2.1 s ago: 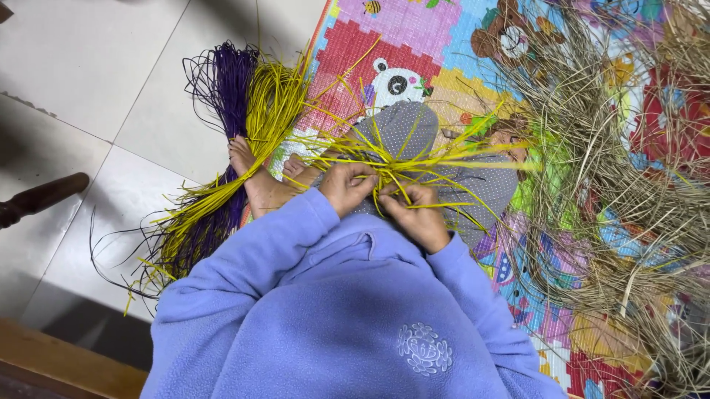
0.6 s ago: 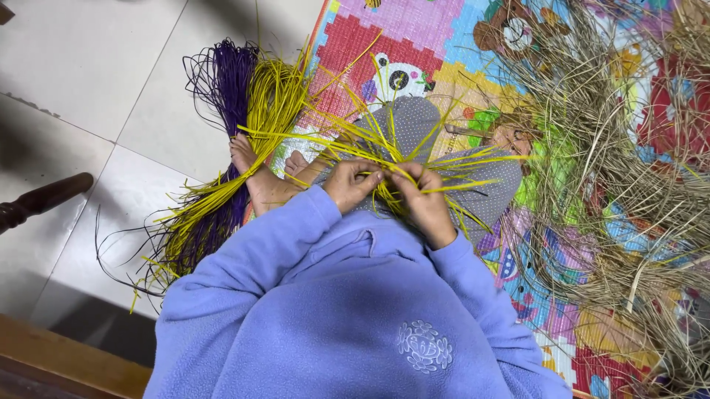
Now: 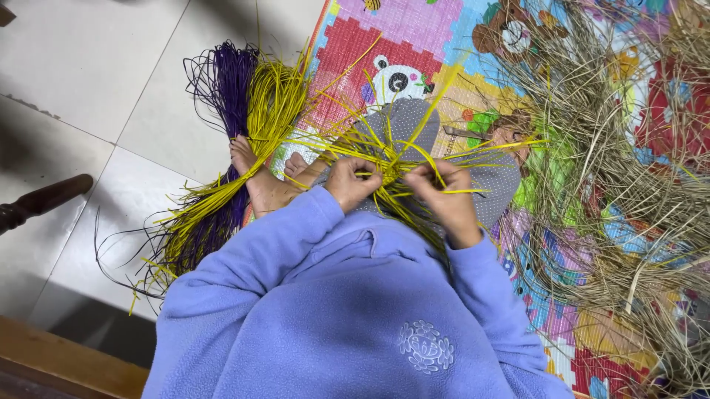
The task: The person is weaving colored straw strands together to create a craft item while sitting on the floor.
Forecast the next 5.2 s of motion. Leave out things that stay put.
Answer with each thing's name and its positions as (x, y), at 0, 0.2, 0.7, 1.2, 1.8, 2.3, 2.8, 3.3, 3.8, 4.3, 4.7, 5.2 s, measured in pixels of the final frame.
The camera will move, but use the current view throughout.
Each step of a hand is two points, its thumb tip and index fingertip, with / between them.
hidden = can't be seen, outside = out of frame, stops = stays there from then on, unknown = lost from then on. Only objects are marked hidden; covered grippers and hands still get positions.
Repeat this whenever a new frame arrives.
right hand: (404, 180)/(411, 176) (387, 181)/(393, 177) (387, 195)/(387, 191) (401, 177)/(396, 152) (446, 172)/(449, 182) (402, 185)/(400, 178) (389, 188)/(391, 170) (391, 180)/(394, 172) (403, 191)/(398, 208) (334, 235)/(367, 232) (376, 197)/(393, 184) (380, 191)/(387, 191)

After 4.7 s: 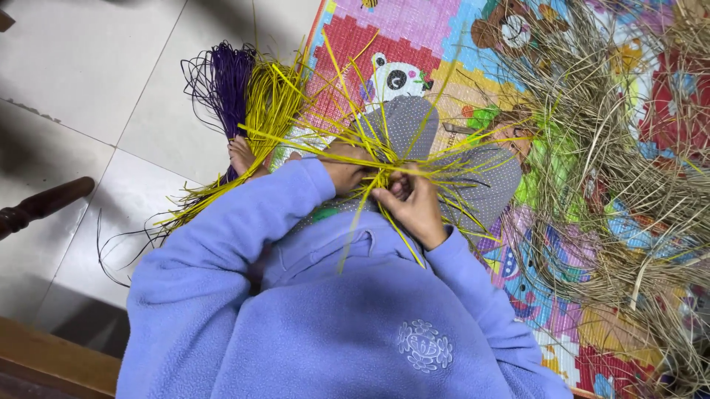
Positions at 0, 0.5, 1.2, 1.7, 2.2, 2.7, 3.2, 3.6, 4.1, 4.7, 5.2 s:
left hand: (368, 173)/(372, 171) (381, 172)/(375, 171) (381, 175)/(375, 171) (381, 177)/(380, 175) (379, 178)/(380, 171) (381, 174)/(381, 172) (375, 179)/(380, 171) (372, 174)/(371, 179) (378, 180)/(375, 182) (380, 180)/(378, 180) (382, 185)/(374, 183)
right hand: (375, 195)/(392, 182) (379, 189)/(386, 189) (508, 165)/(493, 174) (389, 181)/(382, 177) (386, 175)/(386, 170) (387, 187)/(384, 185) (386, 173)/(391, 173) (387, 182)/(385, 177) (392, 184)/(385, 183) (394, 176)/(392, 171) (389, 177)/(391, 171)

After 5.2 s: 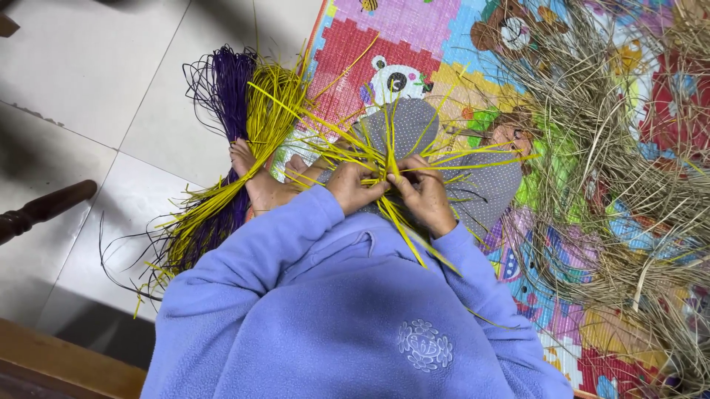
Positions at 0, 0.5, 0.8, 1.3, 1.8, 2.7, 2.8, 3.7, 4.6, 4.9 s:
left hand: (383, 187)/(375, 185) (387, 187)/(383, 189) (379, 176)/(371, 184) (381, 179)/(379, 170) (378, 177)/(372, 177) (369, 178)/(368, 175) (366, 176)/(369, 175) (370, 185)/(371, 185) (372, 180)/(369, 185) (370, 180)/(374, 182)
right hand: (390, 179)/(392, 173) (393, 173)/(390, 174) (389, 207)/(386, 205) (386, 187)/(385, 166) (412, 171)/(413, 166) (386, 210)/(378, 188) (394, 197)/(389, 180) (379, 175)/(376, 170) (386, 179)/(384, 169) (385, 178)/(385, 160)

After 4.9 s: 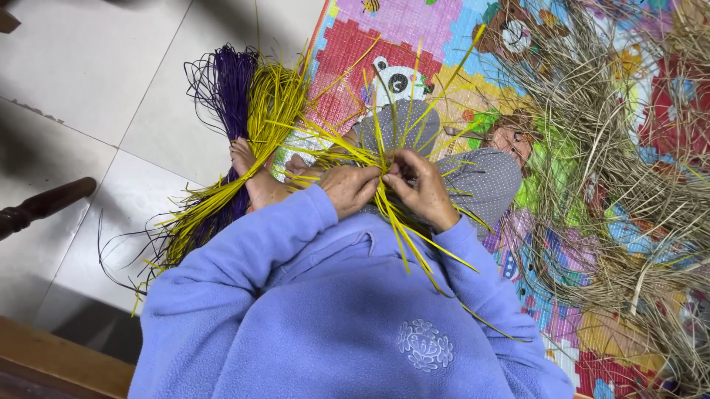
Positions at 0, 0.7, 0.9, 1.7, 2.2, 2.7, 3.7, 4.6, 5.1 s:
left hand: (372, 180)/(375, 183) (374, 178)/(378, 179) (375, 179)/(375, 180) (379, 185)/(374, 182) (385, 181)/(384, 173) (381, 175)/(374, 176) (358, 176)/(361, 182) (374, 182)/(372, 183) (371, 180)/(376, 181)
right hand: (387, 179)/(387, 160) (388, 193)/(385, 188) (394, 187)/(386, 181) (388, 200)/(385, 200) (391, 181)/(385, 167) (405, 171)/(404, 167) (389, 201)/(389, 172) (387, 188)/(383, 176) (384, 187)/(381, 181)

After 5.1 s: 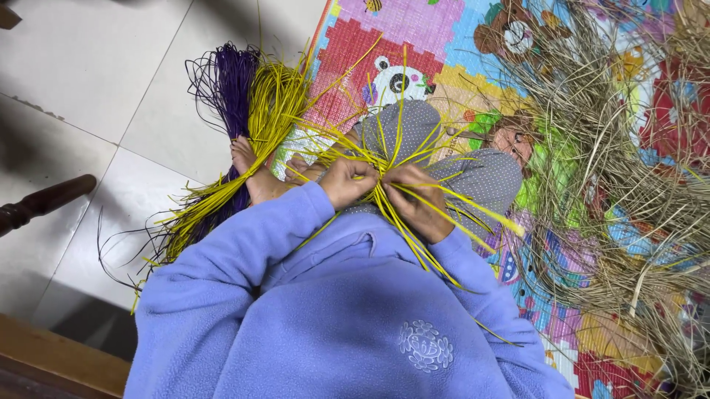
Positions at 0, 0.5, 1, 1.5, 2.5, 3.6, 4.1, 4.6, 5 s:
left hand: (372, 180)/(377, 181) (378, 193)/(376, 193) (376, 178)/(376, 183) (381, 187)/(373, 184) (381, 185)/(386, 179) (360, 168)/(367, 169) (371, 182)/(371, 182) (374, 185)/(375, 186) (376, 187)/(377, 187)
right hand: (385, 186)/(381, 181) (386, 174)/(383, 172) (389, 190)/(388, 184) (388, 170)/(387, 167) (387, 183)/(388, 171) (381, 203)/(391, 208) (389, 191)/(392, 194) (406, 180)/(408, 170) (383, 183)/(383, 175)

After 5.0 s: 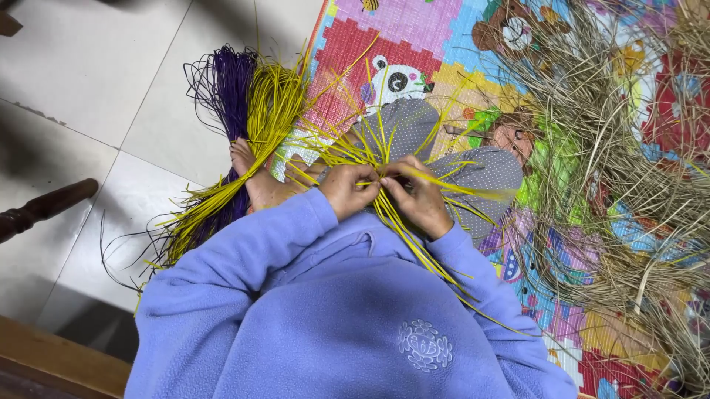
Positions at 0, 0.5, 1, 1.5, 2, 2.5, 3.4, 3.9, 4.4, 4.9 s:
left hand: (375, 186)/(376, 185) (376, 186)/(376, 185) (376, 180)/(380, 178) (382, 193)/(374, 189) (377, 183)/(382, 182) (374, 170)/(375, 175) (387, 185)/(378, 187) (381, 168)/(370, 186) (384, 178)/(373, 183) (383, 166)/(380, 178)
right hand: (381, 182)/(381, 173) (387, 177)/(384, 178) (386, 181)/(388, 175) (393, 176)/(388, 175) (387, 180)/(393, 169) (392, 197)/(396, 193) (398, 168)/(392, 162) (401, 182)/(402, 183) (418, 209)/(427, 198) (372, 212)/(408, 144)

